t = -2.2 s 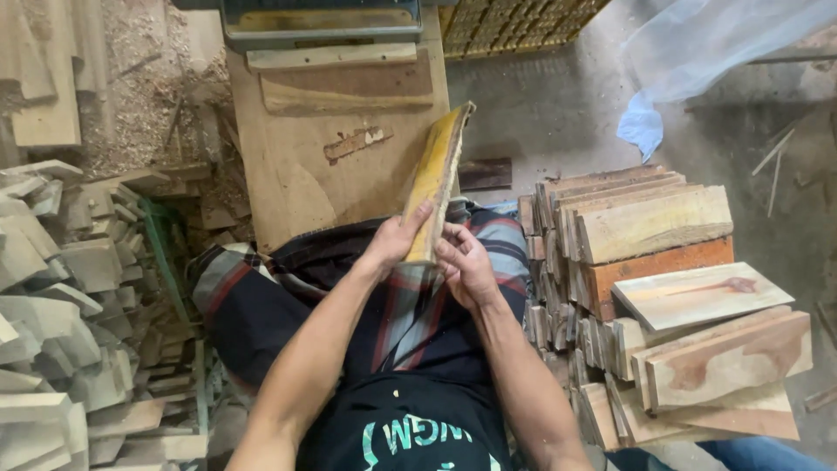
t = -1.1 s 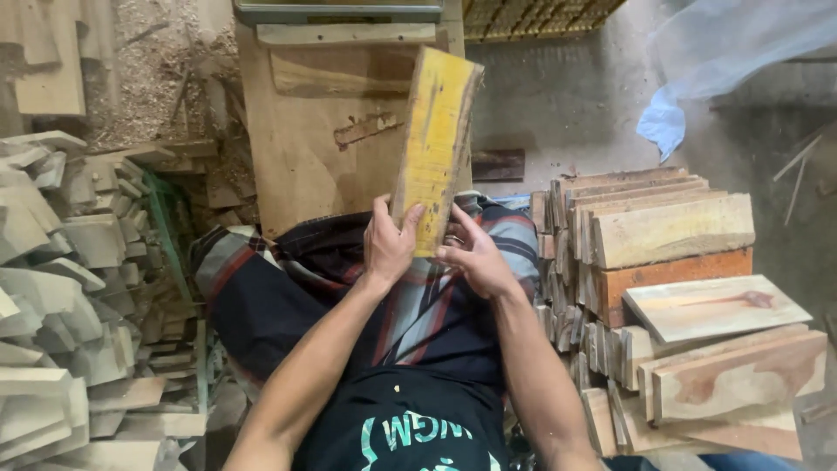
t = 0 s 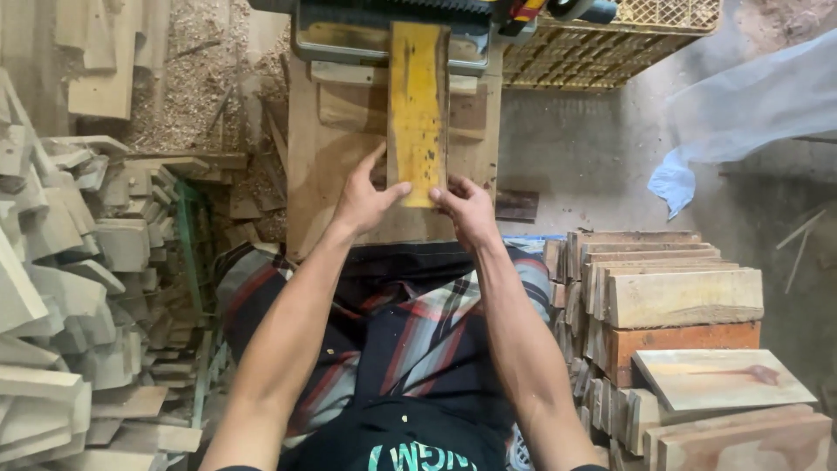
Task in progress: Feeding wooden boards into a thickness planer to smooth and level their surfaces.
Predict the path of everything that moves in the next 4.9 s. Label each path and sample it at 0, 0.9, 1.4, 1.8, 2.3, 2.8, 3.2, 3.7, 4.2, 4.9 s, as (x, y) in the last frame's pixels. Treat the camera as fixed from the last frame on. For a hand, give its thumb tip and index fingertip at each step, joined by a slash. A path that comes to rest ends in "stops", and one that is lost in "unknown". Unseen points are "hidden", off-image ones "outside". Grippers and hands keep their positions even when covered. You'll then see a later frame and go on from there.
yellow board with bark edge: (420, 114) (468, 183) (413, 177) stops
pale flat wooden board: (685, 298) (685, 298) (685, 298) (723, 296) (688, 324) (456, 161) (404, 124) (406, 88) (408, 44) (409, 40)
left hand: (413, 193)/(383, 147) (405, 202)/(400, 184) (528, 212)/(539, 196) (670, 286)/(654, 295) (656, 340)/(657, 312) (448, 252)/(423, 199) (404, 220)/(374, 162) (403, 180)/(384, 126) (403, 116)/(386, 62) (408, 97)/(388, 34)
right hand: (428, 190)/(442, 171) (434, 254)/(445, 232) (610, 295)/(658, 274) (648, 304)/(687, 294) (650, 372)/(692, 368) (461, 250)/(484, 209) (403, 216)/(430, 170) (408, 173)/(420, 138) (420, 92)/(419, 74) (415, 93)/(460, 52)

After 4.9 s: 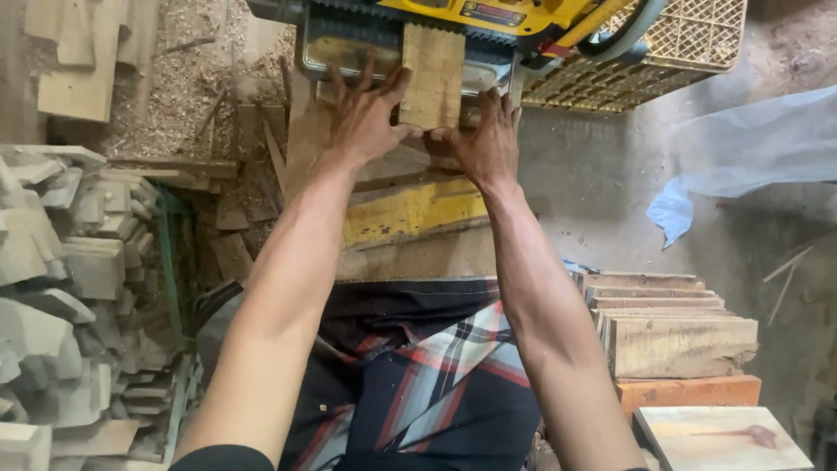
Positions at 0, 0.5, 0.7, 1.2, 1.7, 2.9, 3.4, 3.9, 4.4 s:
pale flat wooden board: (432, 76) (433, 77) (437, 69) (459, 87) (459, 87) (459, 87) (434, 73) (458, 78) (458, 78)
left hand: (423, 131)/(406, 63) (420, 129)/(406, 67) (423, 119)/(404, 66) (420, 124)/(407, 109) (567, 21)/outside (478, 86)/(442, 10) (415, 116)/(385, 64) (433, 66)/(424, 61) (548, 15)/outside
right hand: (432, 129)/(483, 87) (443, 132)/(478, 97) (438, 122)/(477, 100) (499, 107)/(496, 93) outside (475, 123)/(499, 80) (448, 114)/(476, 78) (605, 37)/(595, 43) (639, 32)/(625, 38)

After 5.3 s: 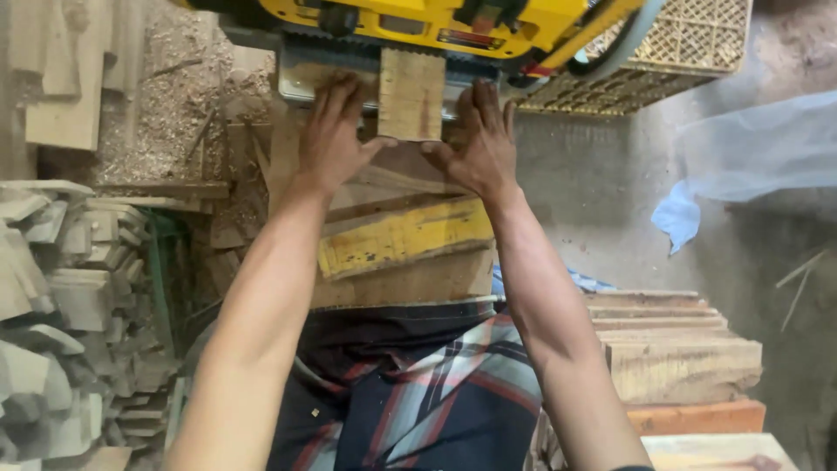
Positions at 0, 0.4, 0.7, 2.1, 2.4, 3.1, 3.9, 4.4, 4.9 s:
grey planer handwheel: (617, 35) (617, 35) (617, 35) (617, 35) (617, 35) (605, 52) (612, 43) stops
left hand: (396, 147)/(364, 87) (396, 132)/(367, 95) (397, 129)/(369, 94) (395, 122)/(355, 139) (495, 59)/outside unknown
right hand: (424, 150)/(466, 93) (429, 133)/(456, 107) (436, 131)/(455, 113) (459, 115)/(465, 116) (692, 57)/(693, 55) (601, 115)/(616, 69) (437, 117)/(454, 104) (432, 105)/(452, 114) (450, 101)/(462, 110)

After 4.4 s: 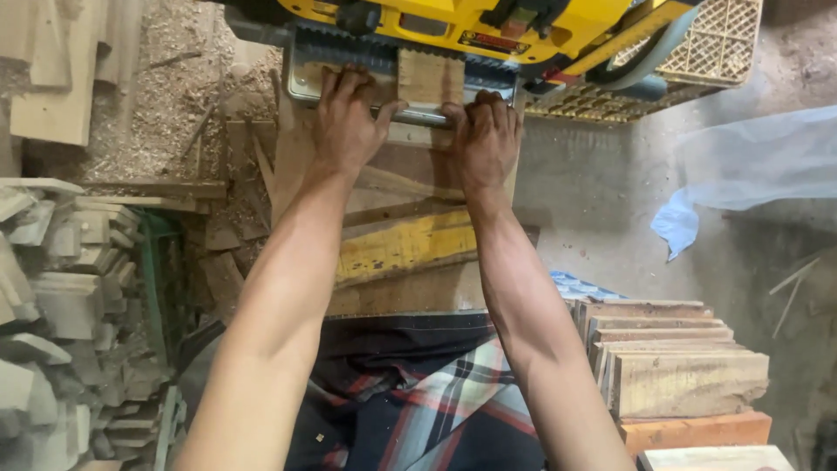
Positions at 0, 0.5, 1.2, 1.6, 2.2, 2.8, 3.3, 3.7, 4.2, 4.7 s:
grey planer handwheel: (643, 47) (643, 47) (632, 60) (626, 72) (631, 69) (634, 62) (634, 62) (634, 62) (634, 62) hidden
left hand: (403, 102)/(378, 89) (403, 97)/(374, 95) (610, 113)/(601, 12) (522, 183)/(500, 109) (521, 182)/(504, 103) (421, 98)/(382, 72) (404, 82)/(387, 80) (399, 74)/(382, 85) (397, 76)/(384, 77) (400, 78)/(386, 83)
right hand: (449, 106)/(469, 116) (467, 103)/(479, 112) (683, 30)/(648, 49) (616, 90)/(628, 66) (644, 68)/(650, 72) (468, 121)/(482, 104) (442, 92)/(459, 110) (443, 85)/(467, 107) (482, 86)/(488, 94) unknown

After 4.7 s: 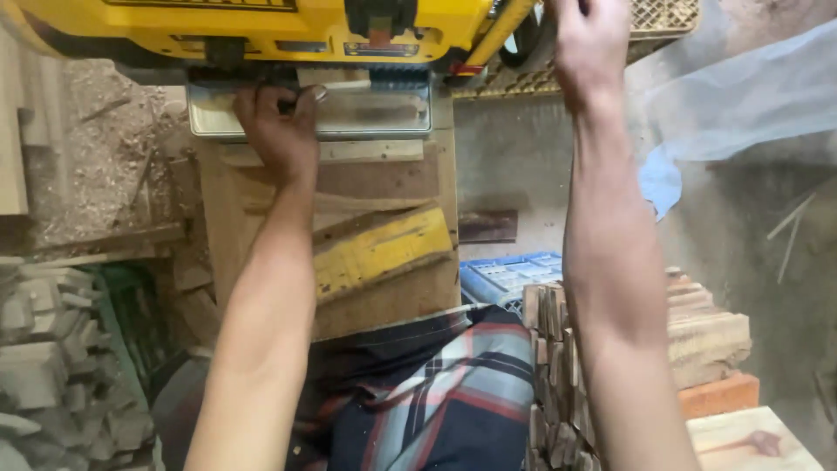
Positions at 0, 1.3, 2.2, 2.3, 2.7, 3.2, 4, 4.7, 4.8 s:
rough board with dark bark face: (704, 348) (704, 348) (704, 348) (704, 348) (704, 348) (733, 398) (370, 201) (346, 146) (343, 145)
left hand: (307, 86)/(291, 94) (289, 72)/(253, 87) (479, 256)/(480, 232) (541, 313)/(550, 291) (593, 381)/(625, 347) (678, 436)/(689, 429) (372, 306)/(332, 263) (346, 211)/(302, 178) (343, 206)/(301, 173)

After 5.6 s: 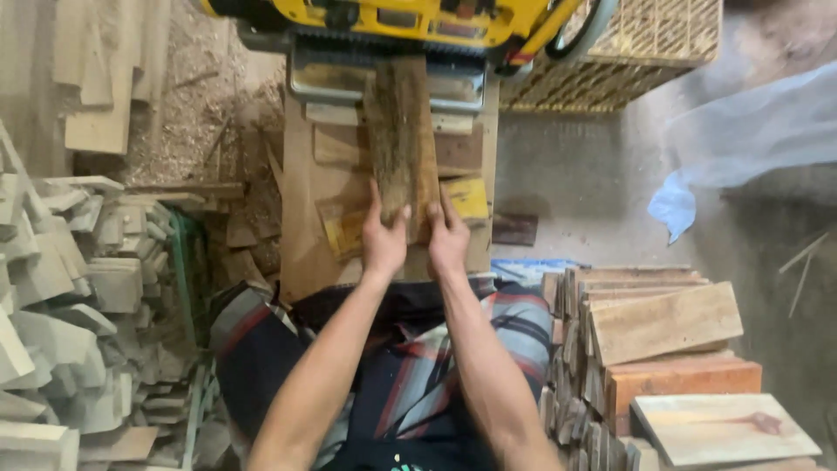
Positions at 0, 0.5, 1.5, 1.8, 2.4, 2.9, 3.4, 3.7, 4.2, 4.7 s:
yellow board with bark edge: (360, 222) (360, 222) (429, 223) (441, 240) (525, 259) (591, 245) (601, 258) stops
rough board with dark bark face: (402, 148) (422, 203) (518, 233) (556, 241) hidden hidden (624, 250) stops
smooth tan wooden board: (666, 322) (666, 322) (666, 322) (666, 322) (666, 322) (666, 322) (685, 319) (710, 354) (674, 325) (594, 226)
left hand: (410, 206)/(375, 178) (426, 269)/(394, 232) (398, 264)/(391, 201) (427, 288)/(397, 225) (495, 278)/(488, 249) (547, 239)/(536, 216) (638, 351)/(640, 315) (650, 370)/(664, 360) (663, 332)/(647, 329) (617, 303)/(587, 284)
right hand: (434, 202)/(444, 185) (451, 249)/(452, 241) (522, 281)/(523, 272) (541, 264)/(539, 263) (482, 308)/(503, 271) (528, 295)/(530, 284) (616, 381)/(646, 371) (630, 386)/(661, 379) (721, 394)/(715, 368) (643, 420)/(675, 415)

